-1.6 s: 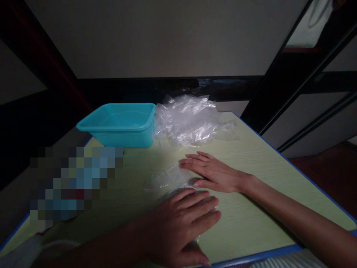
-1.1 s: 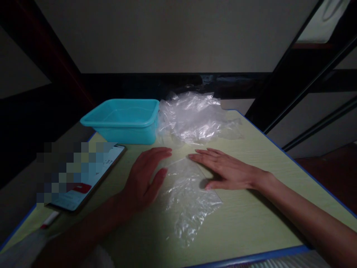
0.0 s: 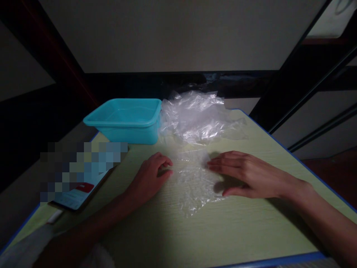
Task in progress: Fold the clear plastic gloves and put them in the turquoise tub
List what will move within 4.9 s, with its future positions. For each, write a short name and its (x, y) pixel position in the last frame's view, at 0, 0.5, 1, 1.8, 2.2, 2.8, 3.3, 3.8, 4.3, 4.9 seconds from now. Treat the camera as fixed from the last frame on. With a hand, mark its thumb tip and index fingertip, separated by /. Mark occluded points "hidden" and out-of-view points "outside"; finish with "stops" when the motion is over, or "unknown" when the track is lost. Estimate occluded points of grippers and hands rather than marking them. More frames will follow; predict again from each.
clear plastic glove: (195, 180) (197, 181) (197, 181) (196, 181) (193, 179) (190, 172) (193, 171) (193, 167) stops
left hand: (169, 171)/(171, 169) (177, 181)/(187, 175) (179, 183)/(188, 176) (179, 182)/(188, 177) (175, 173)/(179, 175) (171, 171)/(173, 175) (166, 177)/(176, 167) (169, 181)/(178, 165) (171, 180)/(170, 156) (173, 176)/(167, 151)
right hand: (221, 196)/(207, 168) (225, 200)/(215, 189) (224, 196)/(213, 194) (220, 186)/(204, 176) (216, 182)/(202, 178) (221, 185)/(209, 185) (217, 175)/(216, 183) (217, 172)/(234, 181) (207, 163)/(218, 170) (209, 160)/(210, 148)

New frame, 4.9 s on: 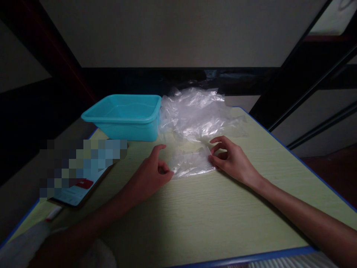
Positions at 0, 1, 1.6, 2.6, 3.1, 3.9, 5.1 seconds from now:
left hand: (173, 172)/(167, 147) (174, 170)/(167, 147) (172, 167)/(172, 151) (198, 194)/(202, 169) (197, 193)/(202, 169) (198, 196)/(202, 168) (174, 214)/(189, 175)
right hand: (209, 157)/(210, 145) (212, 155)/(210, 141) (214, 156)/(207, 146) (212, 157)/(214, 149) (210, 161)/(213, 151) (203, 192)/(195, 154) (205, 196)/(189, 171)

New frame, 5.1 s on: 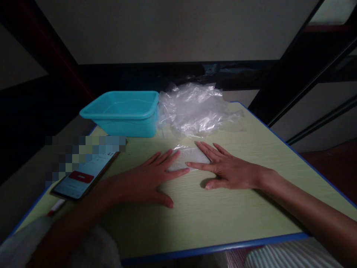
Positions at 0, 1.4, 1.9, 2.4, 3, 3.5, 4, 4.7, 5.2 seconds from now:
left hand: (172, 206)/(187, 169) (209, 196)/(198, 160) (200, 197)/(186, 161) (213, 185)/(201, 155) (209, 183)/(192, 153) (189, 176)/(179, 151) (185, 174)/(178, 148) (180, 170)/(187, 161) (179, 169)/(188, 161)
right hand: (203, 189)/(187, 166) (201, 186)/(196, 149) (202, 185)/(195, 147) (202, 185)/(195, 149) (202, 185)/(195, 148) (201, 186)/(196, 148) (200, 186)/(196, 148) (210, 173)/(200, 158) (212, 164)/(203, 162)

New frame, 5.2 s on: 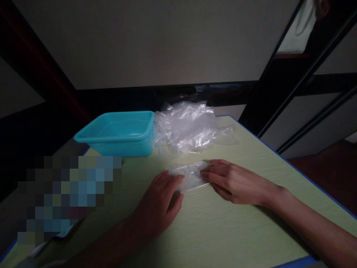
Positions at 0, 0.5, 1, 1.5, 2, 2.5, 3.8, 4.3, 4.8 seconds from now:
clear plastic glove: (190, 176) (191, 177) (204, 186) (217, 217) (216, 211) (211, 207) (210, 204) (212, 208) (211, 209)
left hand: (178, 191)/(186, 181) (179, 194)/(187, 181) (186, 212)/(195, 181) (209, 255)/(226, 250) (188, 208)/(198, 196) (187, 207)/(200, 188) (188, 211)/(201, 211) (193, 221)/(199, 224) (187, 193)/(194, 185)
right hand: (211, 183)/(201, 180) (211, 178)/(207, 181) (227, 184)/(222, 190) (207, 179)/(211, 178) (205, 181)/(201, 169) (203, 175)/(199, 163) (212, 172)/(216, 172) (208, 173)/(210, 172) (208, 172)/(209, 173)

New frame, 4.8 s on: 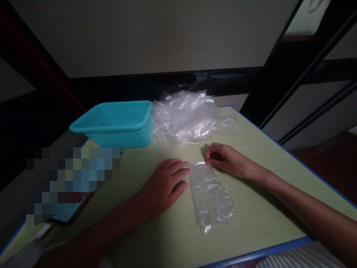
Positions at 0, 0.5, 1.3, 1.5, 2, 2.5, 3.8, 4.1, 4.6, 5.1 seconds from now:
clear plastic glove: (209, 197) (209, 196) (200, 187) (200, 188) (201, 187) (202, 189) (202, 201) stops
left hand: (186, 182)/(193, 174) (184, 179)/(192, 172) (182, 181)/(182, 182) (181, 180)/(181, 182) (180, 180)/(180, 183) (179, 182)/(182, 184) (178, 182)/(183, 187) (179, 183)/(185, 188) (196, 241)/(208, 205) (195, 262)/(214, 208)
right hand: (207, 162)/(208, 162) (208, 162)/(209, 163) (199, 156)/(205, 158) (198, 174)/(198, 152) (204, 178)/(196, 153) (208, 180)/(197, 166) (222, 190)/(210, 199) (216, 186)/(210, 195) (208, 206)/(213, 196) (209, 209)/(213, 193)

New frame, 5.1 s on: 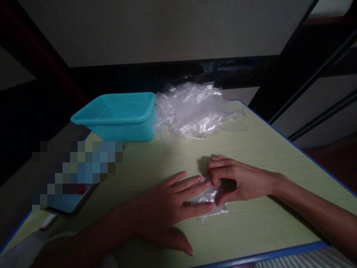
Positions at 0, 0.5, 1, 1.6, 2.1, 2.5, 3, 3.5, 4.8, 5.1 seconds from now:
clear plastic glove: (209, 199) (210, 197) (212, 196) (211, 196) (208, 197) (210, 200) (210, 201) (213, 205) (196, 171) (199, 165)
left hand: (197, 260)/(219, 207) (216, 255)/(227, 204) (214, 263)/(229, 210) (213, 264)/(228, 209) (193, 202)/(194, 191) (197, 211)/(196, 183) (198, 213)/(197, 184) (199, 214)/(198, 184) (183, 165)/(179, 173) (166, 148)/(162, 148)
right hand: (213, 207)/(218, 191) (219, 171)/(220, 172) (214, 171)/(217, 175) (216, 176)/(214, 177) (205, 198)/(208, 174) (208, 201)/(211, 182) (210, 206)/(208, 184) (212, 200)/(210, 186) (203, 172)/(200, 147) (207, 161)/(197, 143)

